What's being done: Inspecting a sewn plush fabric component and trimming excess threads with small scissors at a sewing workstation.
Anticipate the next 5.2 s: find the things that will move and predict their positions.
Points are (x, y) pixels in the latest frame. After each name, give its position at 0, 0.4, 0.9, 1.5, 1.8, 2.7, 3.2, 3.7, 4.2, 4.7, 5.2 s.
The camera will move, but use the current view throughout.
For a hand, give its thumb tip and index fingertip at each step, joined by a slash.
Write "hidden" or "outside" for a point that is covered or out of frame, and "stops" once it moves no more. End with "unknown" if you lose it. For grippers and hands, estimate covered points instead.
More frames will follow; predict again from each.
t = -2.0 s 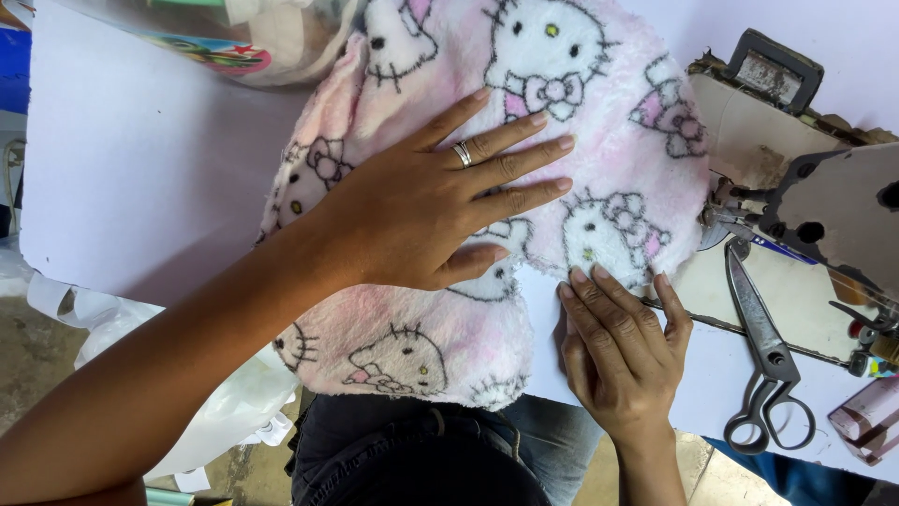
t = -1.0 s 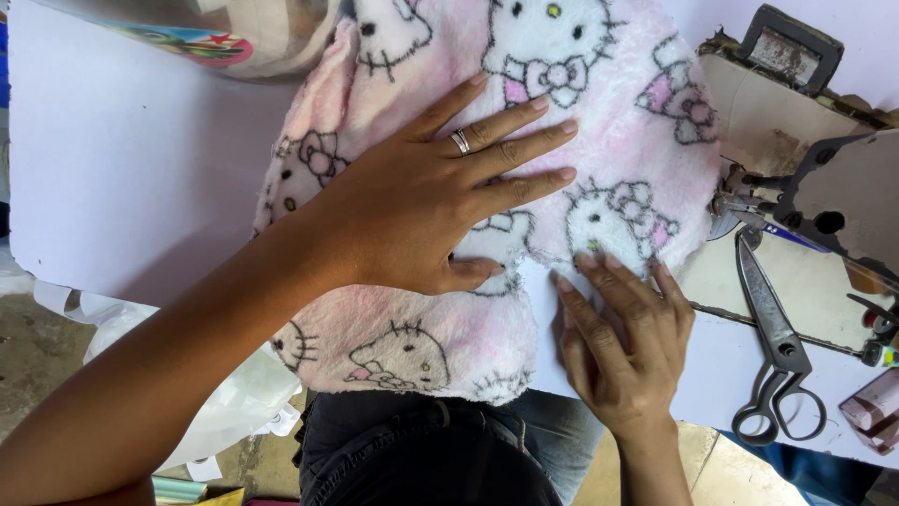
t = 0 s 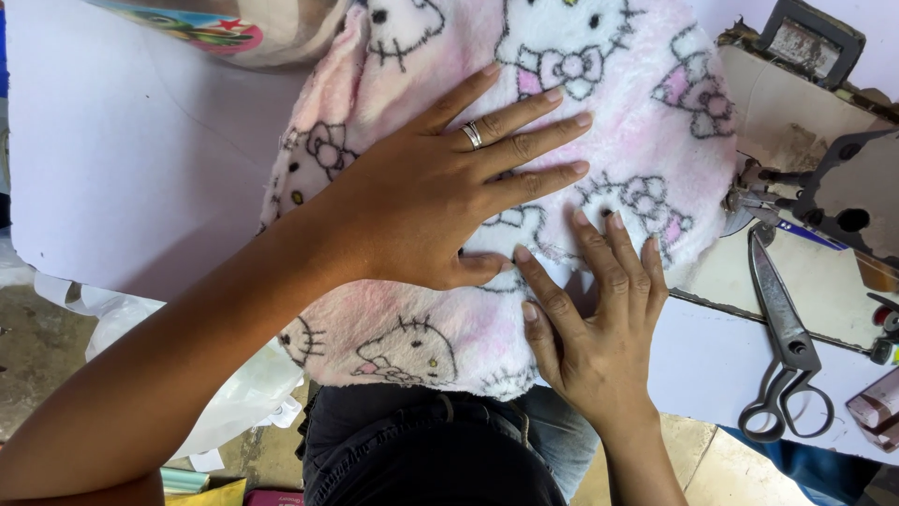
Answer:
pink heart-shaped Hello Kitty plush fabric: (482, 174) (484, 174) (485, 175) (490, 173) (488, 173) (470, 189) (445, 204) (445, 192) (440, 197) (435, 190) (437, 169)
left hand: (502, 260)/(583, 171) (502, 265)/(583, 169) (502, 263)/(587, 167) (513, 253)/(591, 166) (504, 260)/(591, 166) (485, 229)/(511, 119) (427, 299)/(402, 204) (528, 229)/(584, 163) (589, 159)/(640, 106) (527, 229)/(557, 210) (472, 276)/(521, 243)
right hand: (527, 305)/(521, 253) (547, 324)/(551, 279) (538, 312)/(528, 260) (551, 306)/(540, 259) (592, 289)/(604, 252) (628, 271)/(658, 211) (621, 328)/(635, 277) (501, 353)/(536, 290) (542, 352)/(567, 291) (516, 351)/(540, 290) (526, 301)/(555, 245)

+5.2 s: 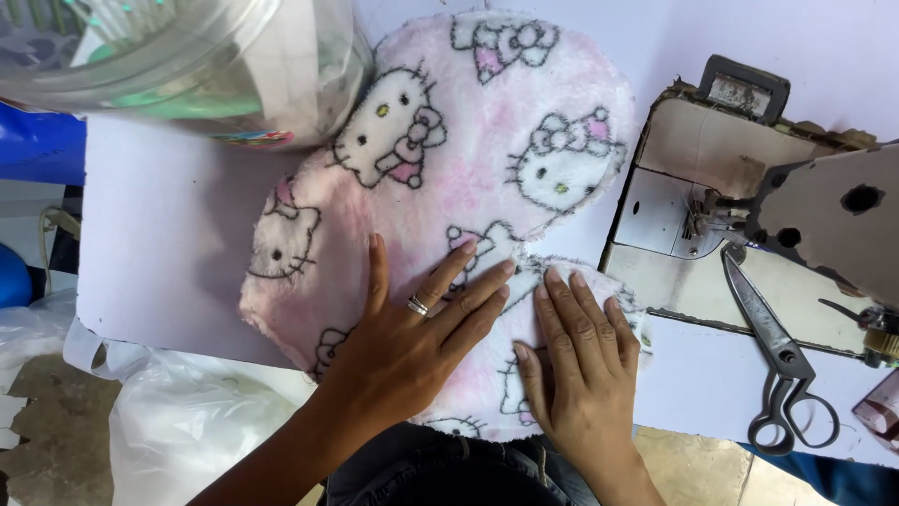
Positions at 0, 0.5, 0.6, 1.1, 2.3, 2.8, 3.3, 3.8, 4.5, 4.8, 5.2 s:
pink heart-shaped Hello Kitty plush fabric: (428, 232) (430, 229) (430, 229) (431, 231) (449, 241) (444, 261) (482, 328) (489, 342) (485, 335) (488, 342) (476, 355)
left hand: (466, 323)/(507, 290) (496, 312)/(510, 279) (497, 311)/(509, 281) (510, 325)/(513, 271) (414, 402)/(471, 393) (331, 395)/(374, 392) (393, 465)/(424, 457) (293, 402)/(296, 388) (415, 480)/(400, 466) (382, 468)/(401, 396) (430, 439)/(426, 372)
right hand: (518, 342)/(537, 290) (516, 338)/(535, 283) (512, 341)/(537, 276) (499, 344)/(521, 285) (678, 417)/(673, 410) (550, 481)/(545, 472) (490, 282)/(556, 203) (556, 270)/(544, 220) (416, 475)/(420, 473) (503, 433)/(495, 446) (518, 461)/(516, 419)

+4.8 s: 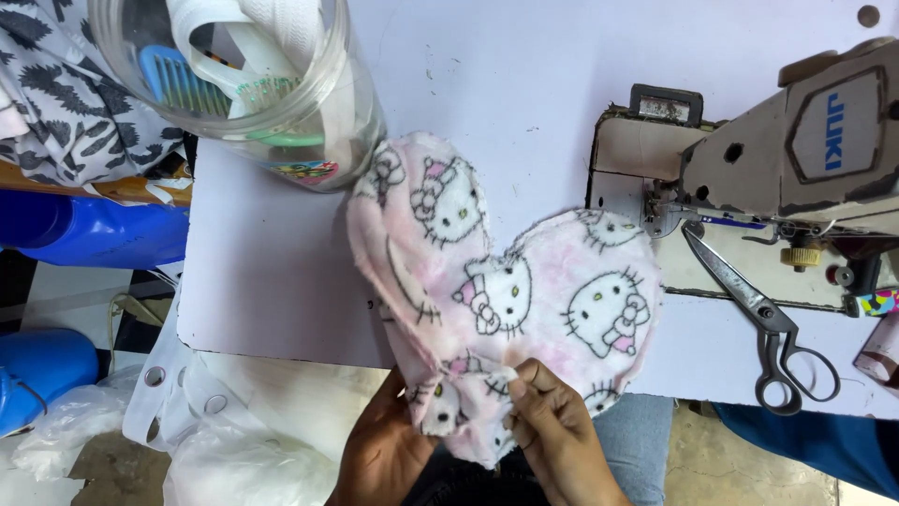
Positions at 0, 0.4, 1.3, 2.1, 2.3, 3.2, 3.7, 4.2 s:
pink heart-shaped Hello Kitty plush fabric: (492, 309) (485, 328) (507, 366) (534, 357) (529, 355) (530, 352) (534, 348) (521, 351)
left hand: (415, 417)/(426, 363) (456, 410)/(447, 352) (482, 377)/(478, 320) (529, 371)/(501, 309) (539, 372)/(505, 298) (560, 391)/(498, 284) (557, 382)/(509, 283) (470, 372)/(505, 371)
right hand: (514, 385)/(510, 398) (531, 409)/(522, 368) (576, 368)/(545, 359) (559, 398)/(561, 371) (584, 361)/(570, 342) (562, 373)/(559, 363) (572, 366)/(560, 350) (637, 427)/(622, 400)

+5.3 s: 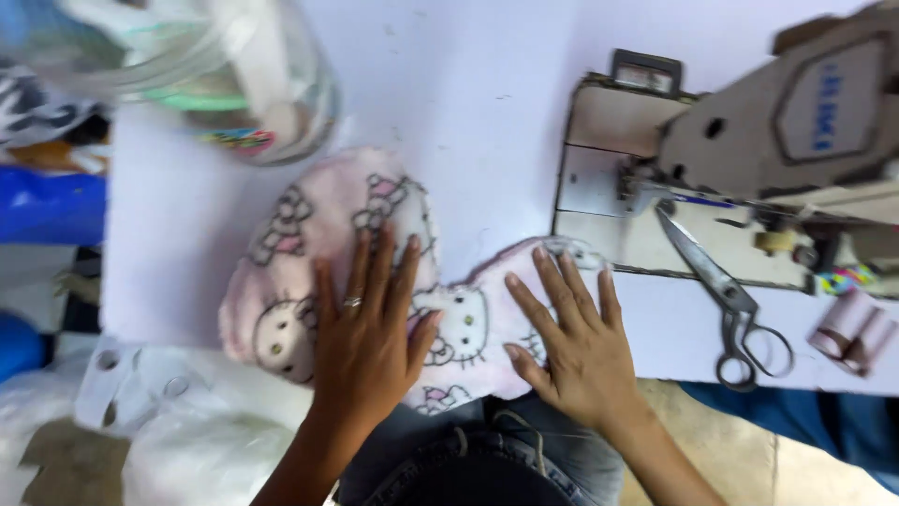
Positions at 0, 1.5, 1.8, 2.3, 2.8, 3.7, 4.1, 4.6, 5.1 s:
pink heart-shaped Hello Kitty plush fabric: (407, 309) (502, 306) (498, 297) (504, 299) (499, 294) (502, 293) (504, 292) (505, 293) (515, 296)
small blue-handled thread snips: (698, 201) (611, 290) (597, 309) (554, 324) (547, 319) (547, 320) (546, 320) (553, 322) (567, 333)
left hand: (442, 313)/(418, 244) (534, 312)/(523, 288) (528, 283)/(524, 286) (528, 284)/(519, 294) (519, 278)/(517, 299) (519, 277)/(511, 300) (518, 275)/(513, 298) (530, 284)/(522, 305) (546, 291)/(529, 313)
right hand: (501, 348)/(508, 279) (617, 294)/(598, 294) (574, 314)/(566, 320) (536, 324)/(555, 337) (530, 321)/(554, 341) (532, 319)/(552, 336) (531, 320)/(551, 334) (543, 320)/(552, 334) (560, 335)/(559, 349)

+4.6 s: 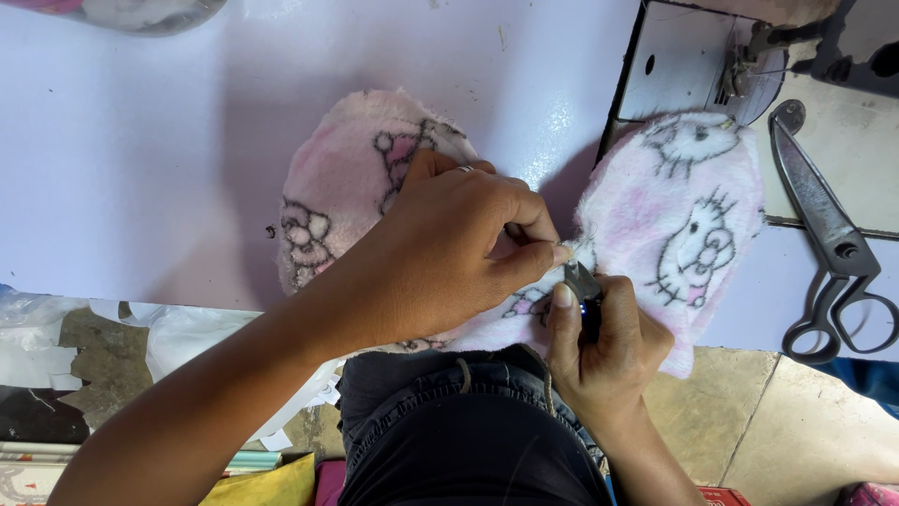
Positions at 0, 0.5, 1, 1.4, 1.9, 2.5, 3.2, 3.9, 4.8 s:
small blue-handled thread snips: (583, 291) (600, 306) (619, 294) (593, 290) (586, 292) (601, 306) (622, 293) (598, 296) (596, 297)
left hand: (558, 250)/(542, 277) (581, 264)/(552, 293) (566, 252)/(540, 272) (558, 249)/(540, 270) (564, 247)/(535, 272) (567, 273)/(551, 282) (553, 251)/(538, 265) stops
right hand: (569, 287)/(578, 301) (590, 309)/(585, 318) (596, 288)/(607, 302) (580, 283)/(590, 296) (570, 282)/(589, 303) (580, 302)/(599, 307) (596, 278)/(597, 313) (576, 281)/(587, 308) (573, 282)/(585, 293)

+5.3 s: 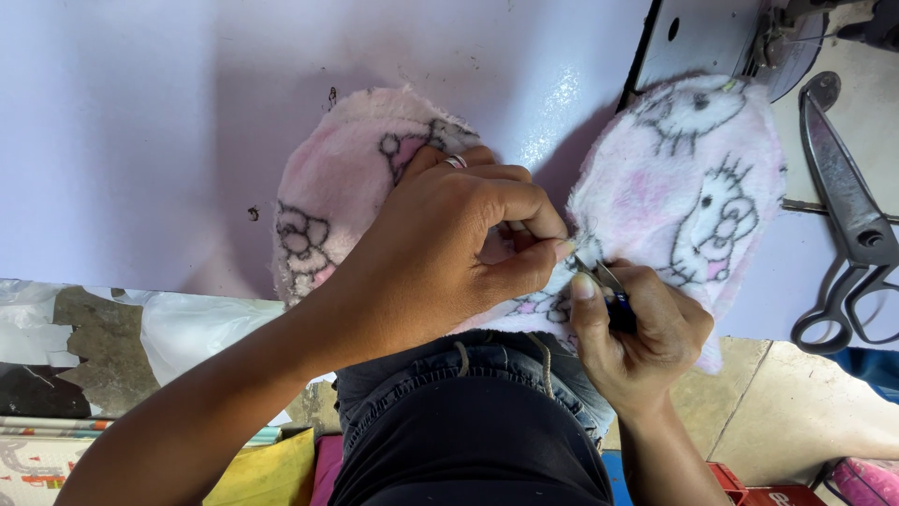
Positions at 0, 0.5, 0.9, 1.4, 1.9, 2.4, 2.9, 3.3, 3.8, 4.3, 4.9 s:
pink heart-shaped Hello Kitty plush fabric: (527, 250) (532, 258) (537, 261) (538, 256) (539, 254) (539, 253) (547, 266) stops
small blue-handled thread snips: (610, 288) (653, 304) (630, 280) (624, 297) (620, 295) (620, 291) (632, 306) (618, 295) (607, 297) (606, 297) (669, 302)
left hand: (565, 254)/(546, 268) (545, 252)/(544, 272) (579, 263)/(564, 278) (565, 256)/(553, 274) (571, 257)/(557, 274) (566, 257)/(559, 272) (588, 280)/(571, 299) (585, 283)/(566, 300) (577, 281)/(557, 302) (571, 280)/(551, 302) (580, 289)/(560, 301)
right hand: (588, 277)/(595, 300) (689, 315)/(727, 306) (602, 274)/(609, 309) (590, 279)/(608, 322) (589, 276)/(612, 323) (588, 275)/(620, 326) (602, 294)/(623, 317) (590, 297)/(630, 291) (595, 300)/(631, 317) (591, 297)/(628, 314) (653, 309)/(643, 333)

